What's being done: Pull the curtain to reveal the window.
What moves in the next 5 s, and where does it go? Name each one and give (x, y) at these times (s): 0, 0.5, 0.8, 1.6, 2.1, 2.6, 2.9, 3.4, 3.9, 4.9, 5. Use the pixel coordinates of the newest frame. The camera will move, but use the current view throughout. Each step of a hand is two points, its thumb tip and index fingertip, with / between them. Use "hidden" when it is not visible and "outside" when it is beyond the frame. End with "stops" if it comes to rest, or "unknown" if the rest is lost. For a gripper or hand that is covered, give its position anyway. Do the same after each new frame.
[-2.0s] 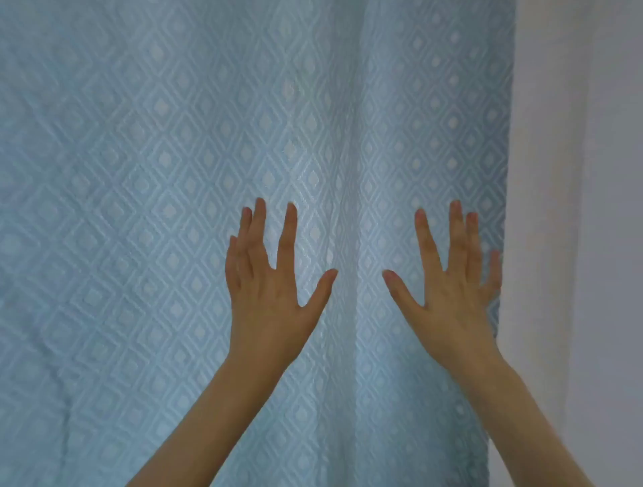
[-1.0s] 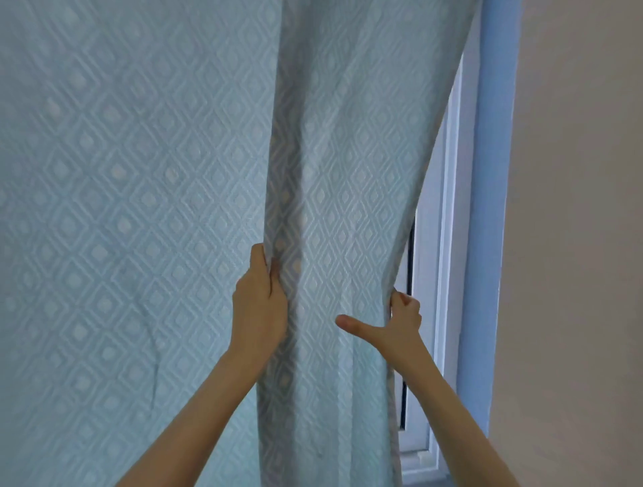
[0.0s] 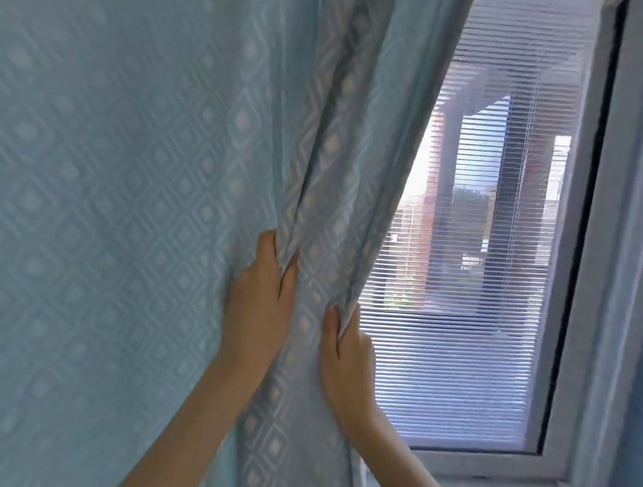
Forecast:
blue diamond-patterned curtain: (201, 231) (95, 233) (85, 241) outside outside outside outside outside outside outside outside
left hand: (295, 252)/(282, 239) (208, 240)/(197, 229) (190, 237)/(181, 228) (93, 225)/(95, 217) (26, 221)/(25, 214) outside outside outside outside outside outside
right hand: (331, 315)/(336, 304) (232, 293)/(239, 299) (215, 286)/(221, 292) (114, 274)/(134, 281) (67, 271)/(82, 279) (0, 266)/(22, 270) outside outside outside outside outside

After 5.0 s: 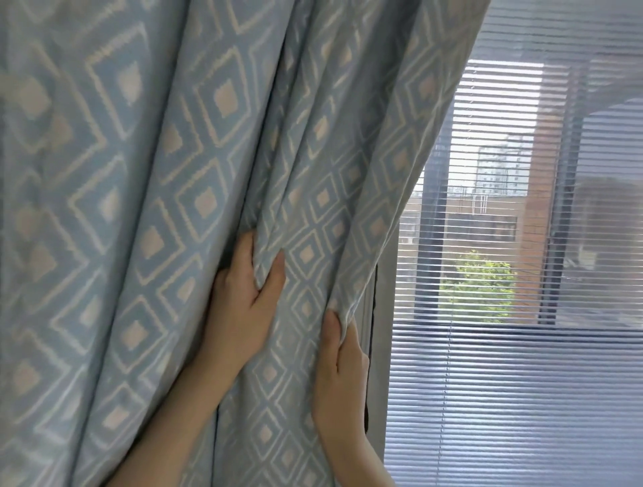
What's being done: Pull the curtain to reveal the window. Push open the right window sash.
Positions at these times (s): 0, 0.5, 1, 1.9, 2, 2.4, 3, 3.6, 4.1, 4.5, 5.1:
blue diamond-patterned curtain: (206, 226) (127, 210) (5, 224) outside outside (35, 272) (350, 279) hidden hidden hidden hidden
left hand: (282, 251)/(282, 235) (246, 246)/(247, 231) (135, 237)/(135, 212) (48, 246)/(56, 226) (88, 258)/(96, 238) (178, 280)/(166, 268) (506, 294)/(539, 195) outside outside outside outside
right hand: (332, 318)/(313, 311) (297, 320)/(303, 307) (188, 319)/(215, 295) (104, 328)/(118, 308) (149, 335)/(148, 323) (213, 353)/(242, 339) (560, 333)/(511, 322) outside outside outside outside

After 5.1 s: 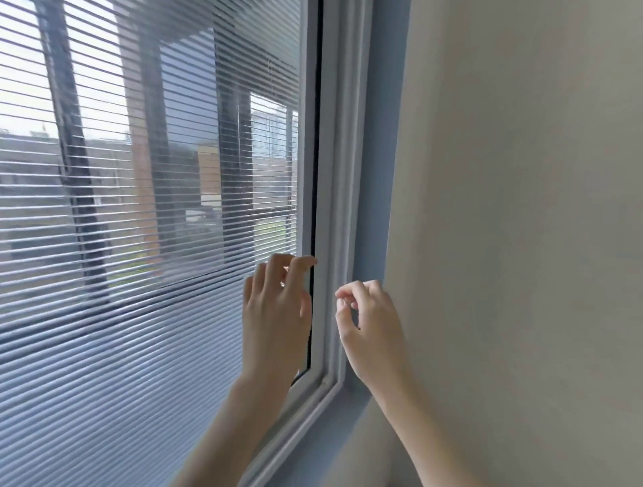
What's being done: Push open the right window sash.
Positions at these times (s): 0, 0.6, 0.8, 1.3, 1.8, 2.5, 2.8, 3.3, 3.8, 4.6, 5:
white window sash with blinds and latch handle: (171, 216) (171, 216) (171, 216) (170, 218) (176, 227) (186, 226) (188, 227) (194, 228) (171, 235) (103, 255) (54, 265)
left hand: (294, 290)/(307, 264) (298, 249)/(307, 231) (316, 238)/(317, 222) (311, 244)/(306, 219) (306, 247)/(308, 220) (301, 248)/(305, 222) (301, 248)/(306, 222) (293, 253)/(302, 226) (282, 257)/(290, 229) (249, 271)/(252, 237) (222, 278)/(227, 243)
right hand: (341, 297)/(335, 298) (329, 259)/(323, 257) (325, 261)/(331, 245) (319, 247)/(332, 233) (314, 255)/(331, 234) (323, 249)/(329, 237) (324, 250)/(329, 237) (321, 250)/(327, 239) (307, 247)/(305, 247) (264, 266)/(277, 258) (242, 272)/(258, 262)

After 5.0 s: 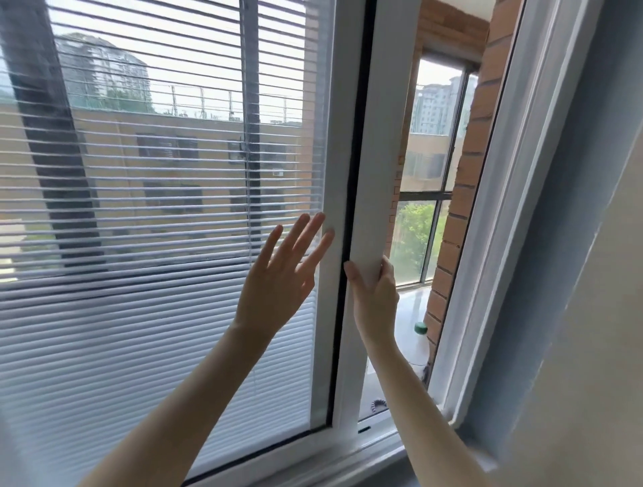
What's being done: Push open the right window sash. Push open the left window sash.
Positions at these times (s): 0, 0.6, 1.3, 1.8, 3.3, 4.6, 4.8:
white window sash with blinds and latch handle: (196, 221) (146, 231) (122, 224) (119, 232) (103, 232) stops
left hand: (321, 264)/(332, 225) (271, 268)/(285, 231) (249, 271)/(261, 231) (232, 283)/(240, 241) outside outside outside
right hand: (347, 261)/(371, 252) (311, 267)/(338, 259) (290, 266)/(325, 258) (284, 281)/(316, 260) outside outside outside

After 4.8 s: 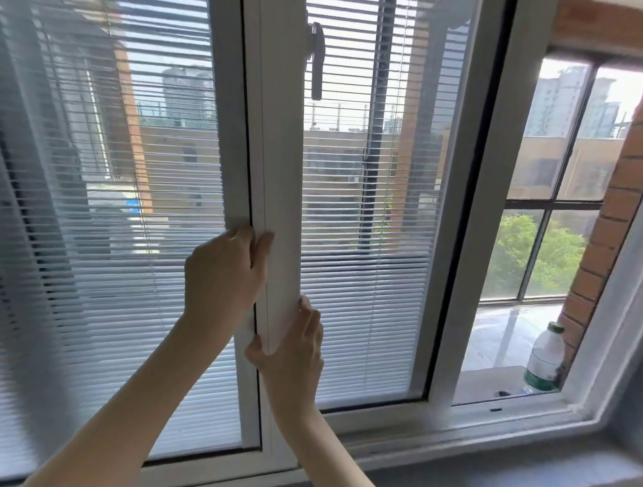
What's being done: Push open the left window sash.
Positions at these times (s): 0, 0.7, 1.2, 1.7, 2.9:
white window sash with blinds: (141, 226) (185, 225) (236, 217) (284, 207) (338, 212)
left hand: (271, 232)/(253, 254) (315, 231)/(298, 251) (363, 233)/(350, 241) (412, 246)/(400, 250) (467, 248)/(461, 249)
right hand: (252, 336)/(297, 296) (291, 332)/(337, 293) (342, 329)/(387, 290) (392, 322)/(437, 291) (445, 320)/(494, 285)

